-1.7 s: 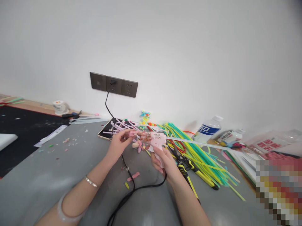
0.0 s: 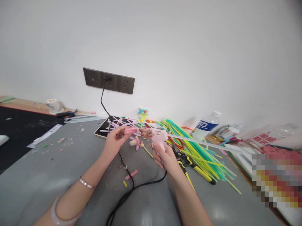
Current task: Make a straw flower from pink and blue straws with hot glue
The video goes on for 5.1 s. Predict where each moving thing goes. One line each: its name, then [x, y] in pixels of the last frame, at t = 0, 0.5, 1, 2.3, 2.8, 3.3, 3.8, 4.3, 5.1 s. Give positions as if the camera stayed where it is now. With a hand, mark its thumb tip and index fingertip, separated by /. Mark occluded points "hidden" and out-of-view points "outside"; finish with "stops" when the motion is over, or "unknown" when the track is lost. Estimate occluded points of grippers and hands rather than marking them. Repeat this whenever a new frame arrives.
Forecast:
pink hot glue gun: [158, 137] [154, 139] [155, 138] [72, 138] [79, 147] stops
glued bundle of short pink straws: [130, 131] [129, 131] [129, 132] [137, 141] [136, 136] [135, 135] [136, 136] stops
short pink straw piece: [132, 175] [132, 175] [132, 175] [132, 175] [132, 175] [136, 159] [154, 138] [152, 140] [157, 137]
left hand: [131, 133]/[131, 129] [131, 134]/[131, 130] [132, 134]/[131, 130] [136, 142]/[136, 137] [136, 139]/[135, 135] [135, 138]/[134, 135] [137, 139]/[136, 135] stops
right hand: [153, 142]/[150, 149] [149, 145]/[146, 151] [151, 144]/[149, 151] [76, 146]/[83, 126] [122, 163]/[120, 166] [134, 162]/[140, 164] [155, 140]/[151, 135] [156, 137]/[153, 137] [156, 135]/[157, 136]

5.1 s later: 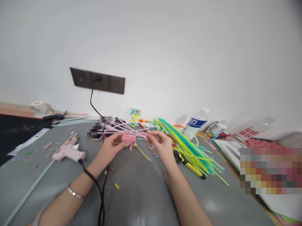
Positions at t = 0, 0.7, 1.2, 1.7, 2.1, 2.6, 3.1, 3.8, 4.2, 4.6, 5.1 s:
glued bundle of short pink straws: [129, 138] [132, 143] [132, 144] [132, 143] [131, 144] [131, 146] [132, 142] stops
short pink straw piece: [149, 137] [134, 141] hidden hidden hidden hidden hidden hidden hidden hidden hidden
left hand: [128, 141]/[129, 136] [131, 145]/[132, 140] [132, 146]/[133, 142] [132, 146]/[132, 141] [133, 147]/[133, 142] [132, 148]/[134, 143] [131, 144]/[132, 139] stops
right hand: [147, 135]/[149, 136] [140, 141]/[140, 141] [140, 142]/[138, 144] [141, 144]/[135, 142] [138, 143]/[136, 144] [135, 145]/[135, 147] [139, 141]/[137, 133] [134, 145]/[136, 137] [136, 145]/[134, 140] [134, 145]/[135, 136] [134, 145]/[135, 135]

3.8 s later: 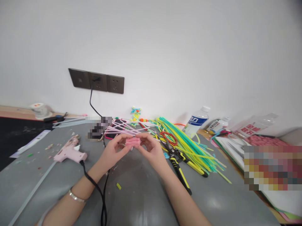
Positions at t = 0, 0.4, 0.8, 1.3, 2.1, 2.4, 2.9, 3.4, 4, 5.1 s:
glued bundle of short pink straws: [133, 142] [133, 143] [133, 142] [133, 141] [129, 138] [120, 131] [122, 132] [129, 140] [130, 140] [132, 141]
small cream straw roll: hidden hidden hidden hidden hidden [126, 143] [132, 138] [143, 137] [140, 137] hidden
left hand: [131, 145]/[132, 139] [132, 146]/[133, 141] [132, 147]/[132, 140] [132, 146]/[133, 140] [127, 141]/[126, 136] [121, 134]/[119, 129] [123, 136]/[121, 131] [128, 143]/[129, 137] stops
right hand: [135, 145]/[136, 137] [136, 145]/[135, 140] [135, 145]/[136, 136] [134, 145]/[135, 135] [142, 140]/[140, 133] [136, 142]/[132, 138] [137, 142]/[134, 138] [149, 139]/[143, 135] [146, 138]/[143, 133] [135, 147]/[135, 134]

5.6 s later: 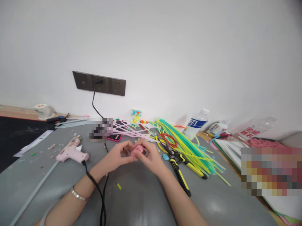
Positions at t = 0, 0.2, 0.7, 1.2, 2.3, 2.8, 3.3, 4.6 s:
glued bundle of short pink straws: [138, 151] [138, 152] [136, 158] [136, 159] [135, 158] [136, 164] [137, 158] [134, 144]
left hand: [138, 158]/[136, 152] [138, 158]/[135, 154] [139, 165]/[140, 163] [141, 163]/[139, 173] [140, 158]/[138, 171] [140, 166]/[142, 180] [139, 160]/[140, 167] [132, 144]/[132, 143]
right hand: [133, 150]/[134, 151] [134, 150]/[135, 152] [134, 151]/[135, 156] [134, 152]/[133, 158] [135, 151]/[131, 152] [133, 164]/[133, 163] [134, 150]/[137, 155] [135, 145]/[136, 144]

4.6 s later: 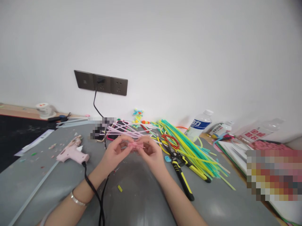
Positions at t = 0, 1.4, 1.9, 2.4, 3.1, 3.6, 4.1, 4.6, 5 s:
glued bundle of short pink straws: [136, 146] [137, 151] [135, 151] [136, 150] [137, 150] [136, 154] [135, 157] [131, 154] [128, 155]
long pink straw: hidden hidden hidden hidden hidden hidden [157, 129] [174, 135] [193, 137]
left hand: [133, 145]/[133, 144] [135, 143]/[134, 145] [140, 153]/[134, 149] [139, 151]/[135, 150] [140, 157]/[140, 151] [139, 159]/[142, 153] [136, 162]/[141, 155] [138, 160]/[136, 158] [141, 161]/[127, 159]
right hand: [137, 147]/[138, 146] [140, 144]/[137, 150] [140, 144]/[141, 150] [140, 143]/[140, 149] [149, 137]/[142, 136] [153, 138]/[150, 138] [163, 133]/[159, 132] [173, 128]/[164, 135] [168, 130]/[159, 138]

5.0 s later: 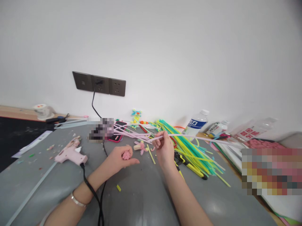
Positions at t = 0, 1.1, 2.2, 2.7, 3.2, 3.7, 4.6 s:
glued bundle of short pink straws: [126, 155] [134, 159] stops
long pink straw: [189, 136] [124, 139] [134, 139] [136, 146] [134, 147] [129, 146] [126, 152]
long pink straw: hidden hidden hidden hidden [128, 121] [121, 140] [119, 143]
left hand: [140, 161]/[126, 159] [131, 143]/[133, 139] [129, 139]/[134, 140] [130, 141]/[134, 145] [128, 139]/[131, 143] [126, 137]/[128, 138] [117, 129]/[116, 143]
right hand: [165, 130]/[157, 137] [134, 148]/[132, 160] [148, 130]/[145, 129] [129, 133]/[127, 134] [141, 121]/[141, 124] [128, 141]/[132, 144] [139, 124]/[139, 127]

